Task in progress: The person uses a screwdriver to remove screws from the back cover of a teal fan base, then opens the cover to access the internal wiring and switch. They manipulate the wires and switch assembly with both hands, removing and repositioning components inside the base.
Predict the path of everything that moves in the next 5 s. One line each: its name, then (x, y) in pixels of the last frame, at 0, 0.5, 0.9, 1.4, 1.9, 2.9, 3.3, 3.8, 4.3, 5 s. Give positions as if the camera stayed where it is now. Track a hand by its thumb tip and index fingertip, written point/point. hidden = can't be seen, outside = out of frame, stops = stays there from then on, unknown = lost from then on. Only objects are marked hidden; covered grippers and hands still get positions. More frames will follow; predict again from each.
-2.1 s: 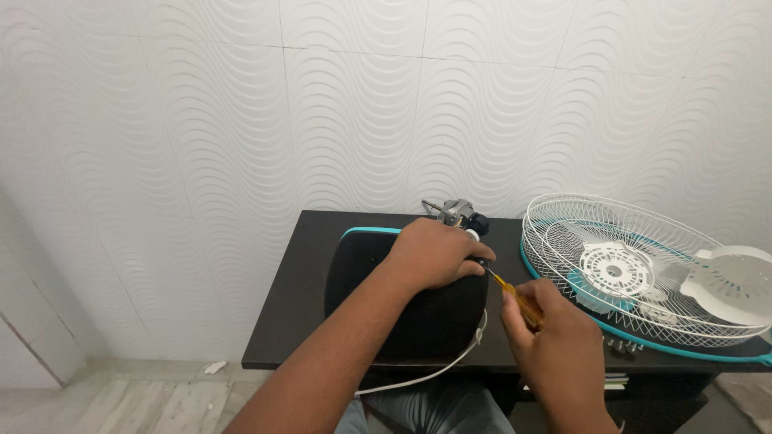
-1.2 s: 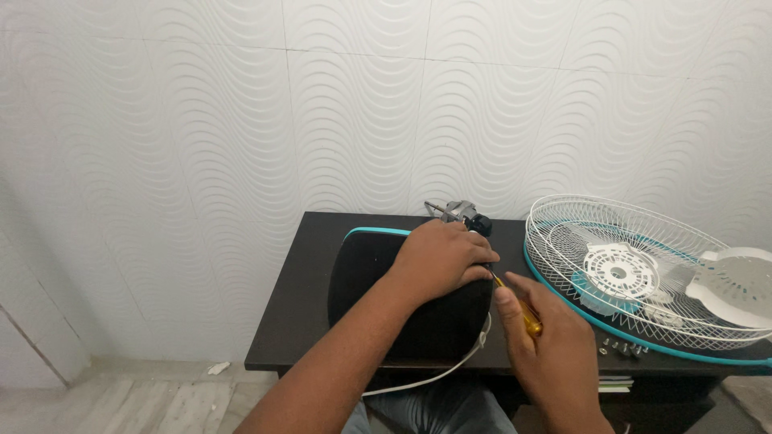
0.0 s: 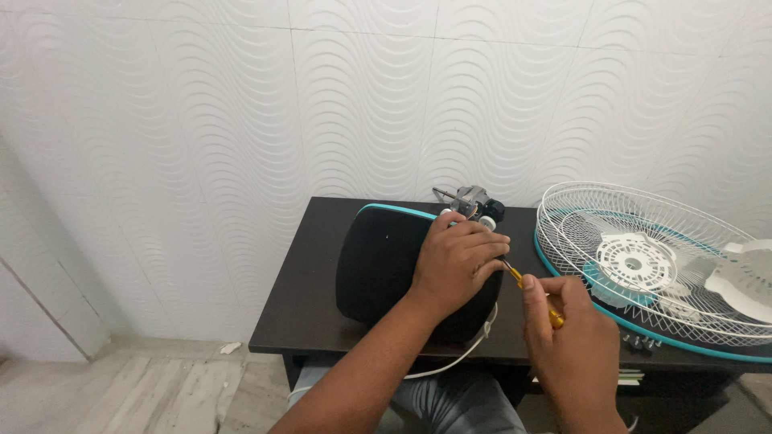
yellow-handled screwdriver: (531, 293) (532, 289) (536, 294) (562, 286) (548, 292) (525, 291) (586, 292) (578, 301) (511, 286) (471, 278)
black base cover: (410, 275) (408, 271) (409, 269) (407, 267) (407, 267) (407, 267) (407, 267) (407, 267) (405, 272) (398, 256)
teal fan base with motor and cord: (408, 212) (405, 211) (403, 209) (418, 211) (418, 211) (418, 211) (418, 211) (418, 211) (415, 213) (447, 248)
small black rubber foot with screw: hidden hidden (497, 258) (501, 289) hidden hidden (563, 309) hidden hidden hidden
left hand: (504, 265)/(505, 249) (505, 266)/(504, 250) (502, 266)/(498, 253) (515, 292)/(517, 294) (497, 309)/(516, 306) (498, 312)/(517, 314) (482, 298)/(487, 295) (402, 279)/(404, 272) (371, 287)/(314, 265) (371, 269)/(343, 250)
right hand: (530, 289)/(538, 302) (529, 288)/(534, 282) (528, 298)/(535, 283) (526, 313)/(531, 296) (514, 325)/(523, 304) (503, 325)/(511, 323) (563, 317)/(570, 313) (568, 338)/(571, 324) (482, 310)/(494, 285) (438, 318)/(437, 321)

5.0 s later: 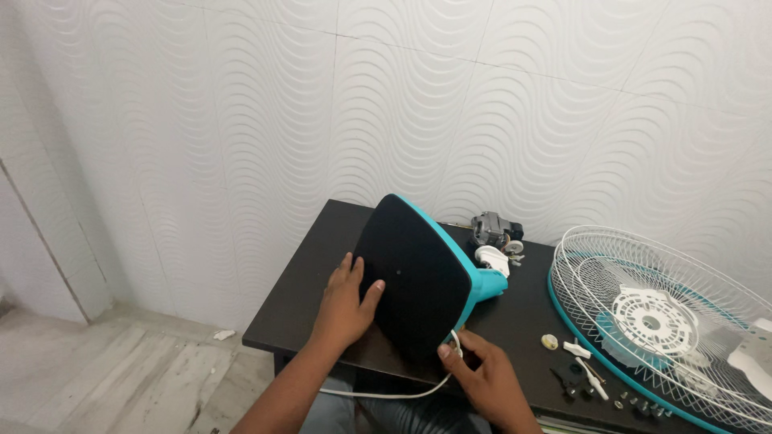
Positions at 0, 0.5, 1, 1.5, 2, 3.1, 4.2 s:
yellow-handled screwdriver: (480, 309) (454, 300) (458, 256) (459, 261) (460, 261) (470, 261) (471, 273)
black base cover: (410, 275) (391, 248) (391, 250) (382, 233) (338, 230) (330, 224) (666, 307)
teal fan base with motor and cord: (461, 275) (433, 257) (430, 257) (421, 247) (407, 246) (410, 241) (414, 244)
left hand: (381, 283)/(356, 259) (408, 305)/(383, 260) (411, 301)/(391, 267) (390, 288)/(379, 260) (349, 275)/(331, 254) (338, 271)/(336, 267) (618, 314)/(618, 315)
right hand: (441, 344)/(439, 347) (422, 306)/(433, 306) (447, 257)/(463, 248) (447, 260)/(462, 255) (449, 259)/(465, 252) (452, 255)/(472, 249) (447, 291)/(472, 263)

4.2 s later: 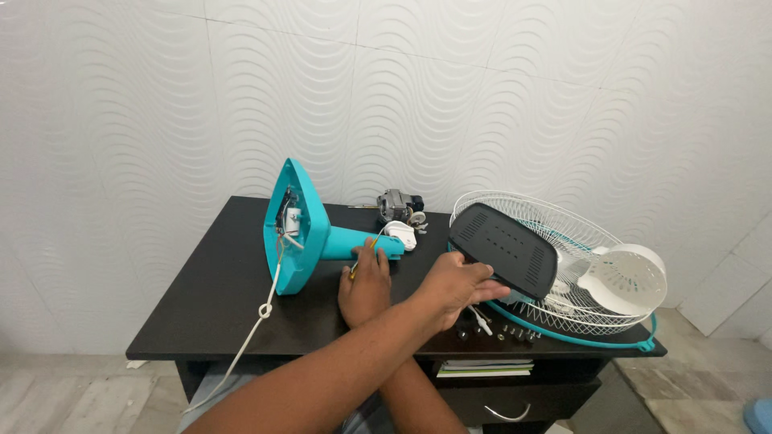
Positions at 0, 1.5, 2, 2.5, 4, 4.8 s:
yellow-handled screwdriver: (367, 251) (359, 257) (333, 268) (281, 238) (372, 215) (406, 271)
black base cover: (503, 250) (464, 238) stops
teal fan base with motor and cord: (302, 229) (292, 232) (272, 243) (247, 259) (301, 202) (331, 262)
left hand: (490, 266)/(492, 267) (269, 253)/(250, 241) (249, 264)/(242, 253) (223, 314)/(218, 278) (252, 208)/(241, 198) (277, 253)/(275, 259)
right hand: (346, 271)/(367, 241) (331, 268)/(354, 241) (288, 298)/(322, 256) (211, 324)/(271, 225) (336, 242)/(370, 209) (382, 264)/(402, 258)

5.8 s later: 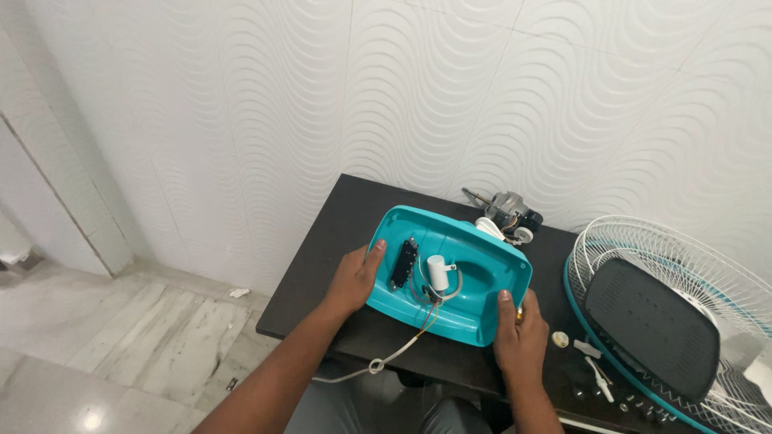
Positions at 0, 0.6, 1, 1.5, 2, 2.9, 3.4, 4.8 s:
yellow-handled screwdriver: (519, 316) (514, 315) (509, 318) (508, 319) (506, 319) (497, 320) (502, 314) (515, 320)
teal fan base with motor and cord: (446, 276) (448, 276) (445, 275) (443, 277) (439, 276) (430, 275) (435, 268) (443, 280)
left hand: (382, 241)/(378, 267) (379, 243)/(375, 270) (376, 244)/(371, 271) (375, 241)/(375, 268) (368, 266)/(361, 264) (308, 369)/(292, 366) (295, 401)/(277, 409) (389, 261)/(388, 264)
right hand: (505, 290)/(504, 294) (497, 293)/(494, 302) (491, 297)/(489, 307) (488, 301)/(485, 307) (488, 294)/(480, 310) (478, 294)/(475, 310) (482, 291)/(480, 301) (505, 295)/(499, 314)

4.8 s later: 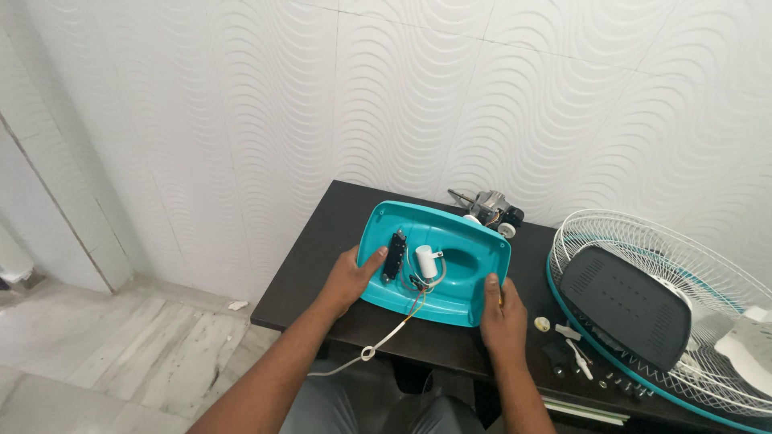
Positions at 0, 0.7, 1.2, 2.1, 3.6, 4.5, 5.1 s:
yellow-handled screwdriver: (501, 298) (515, 269) hidden hidden (455, 283) (456, 284) (455, 291)
left hand: (385, 248)/(385, 253) (397, 260)/(387, 261) (398, 259)/(389, 257) (391, 250)/(384, 247) (390, 258)/(382, 258) (392, 260)/(381, 261) (393, 264)/(382, 253)
right hand: (491, 275)/(487, 294) (506, 273)/(494, 287) (508, 274)/(492, 292) (508, 269)/(485, 289) (463, 281)/(461, 277) (469, 281)/(461, 278) (451, 286)/(458, 279)

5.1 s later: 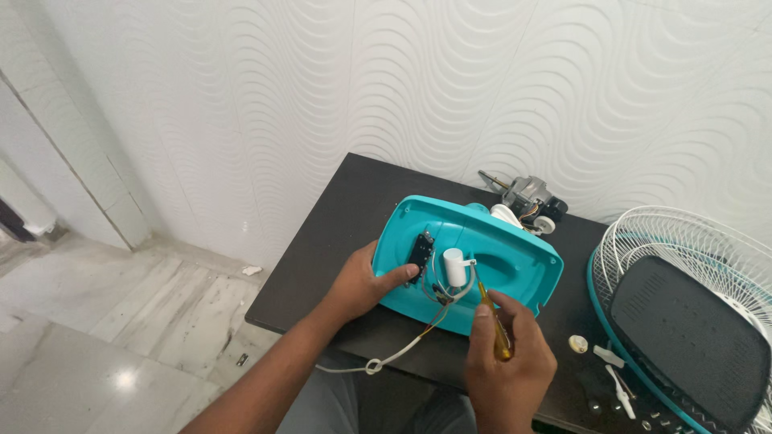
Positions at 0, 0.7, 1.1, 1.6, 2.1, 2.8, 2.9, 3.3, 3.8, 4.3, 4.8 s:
yellow-handled screwdriver: (491, 313) (501, 324) (505, 313) (491, 293) (496, 312) (485, 325) (494, 322) (491, 319) (493, 321) (501, 269) (495, 268)
left hand: (416, 271)/(404, 254) (420, 291)/(412, 254) (420, 287)/(412, 252) stops
right hand: (487, 308)/(495, 298) (493, 311)/(496, 305) (489, 299)/(484, 300) (489, 300)/(491, 278) (480, 301)/(495, 299) (471, 316)/(478, 297) (481, 303)/(500, 302) (475, 320)/(485, 292) (484, 311)/(495, 302) (460, 282)/(479, 271) (461, 271)/(470, 272)

